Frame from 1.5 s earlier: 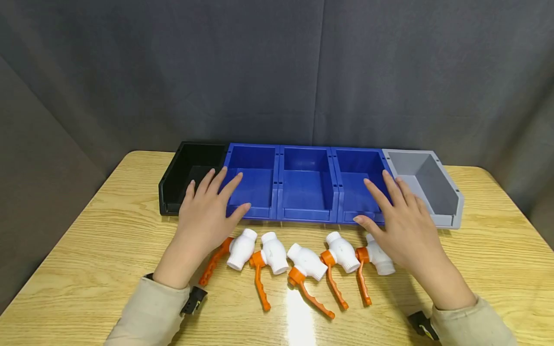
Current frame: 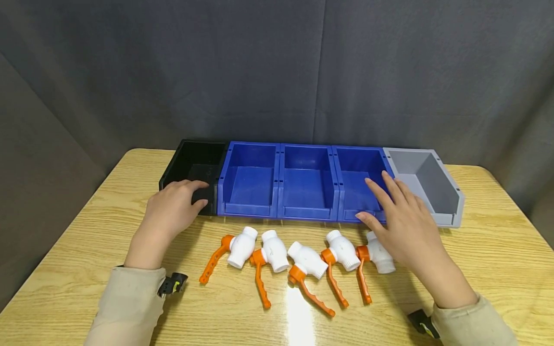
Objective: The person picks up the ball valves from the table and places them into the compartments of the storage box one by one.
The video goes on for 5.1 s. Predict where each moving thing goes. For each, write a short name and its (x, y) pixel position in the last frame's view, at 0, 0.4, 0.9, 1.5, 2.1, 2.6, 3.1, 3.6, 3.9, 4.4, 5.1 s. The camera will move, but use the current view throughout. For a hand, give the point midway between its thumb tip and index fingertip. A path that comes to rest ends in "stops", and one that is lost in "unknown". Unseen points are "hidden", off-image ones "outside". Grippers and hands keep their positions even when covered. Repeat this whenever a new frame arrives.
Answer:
white ball valve with orange handle: (377, 254) (377, 254) (377, 254) (377, 254) (374, 251) (374, 252) (377, 253) (389, 242) (398, 233) (418, 215) (428, 190)
left hand: (211, 192) (212, 195) (211, 200) stops
right hand: (357, 195) (364, 196) (364, 211) (364, 235) (358, 249) (359, 252) (365, 253) (374, 243) (381, 231) (399, 216) (412, 192)

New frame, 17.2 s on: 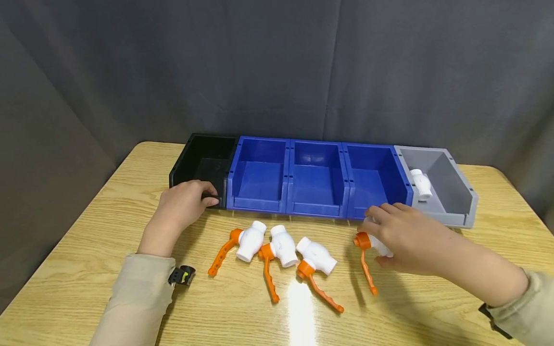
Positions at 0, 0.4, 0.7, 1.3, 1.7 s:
white ball valve with orange handle: (375, 240) (379, 230) (380, 221) (386, 206) (388, 196)
right hand: (366, 244) (371, 234) (373, 226) (376, 212) (377, 203)

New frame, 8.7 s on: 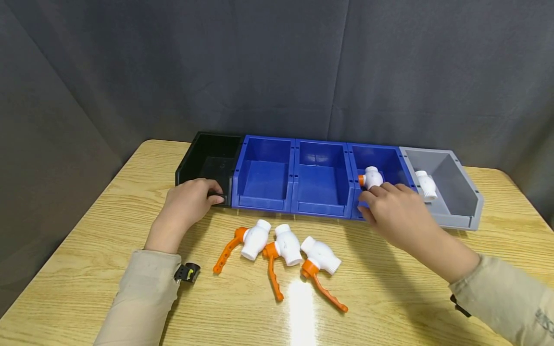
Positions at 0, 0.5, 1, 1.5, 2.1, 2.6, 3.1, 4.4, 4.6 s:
right hand: (360, 202) (349, 212) (340, 224) (326, 232) (315, 247) (312, 256) (312, 259) (317, 257) (319, 255)

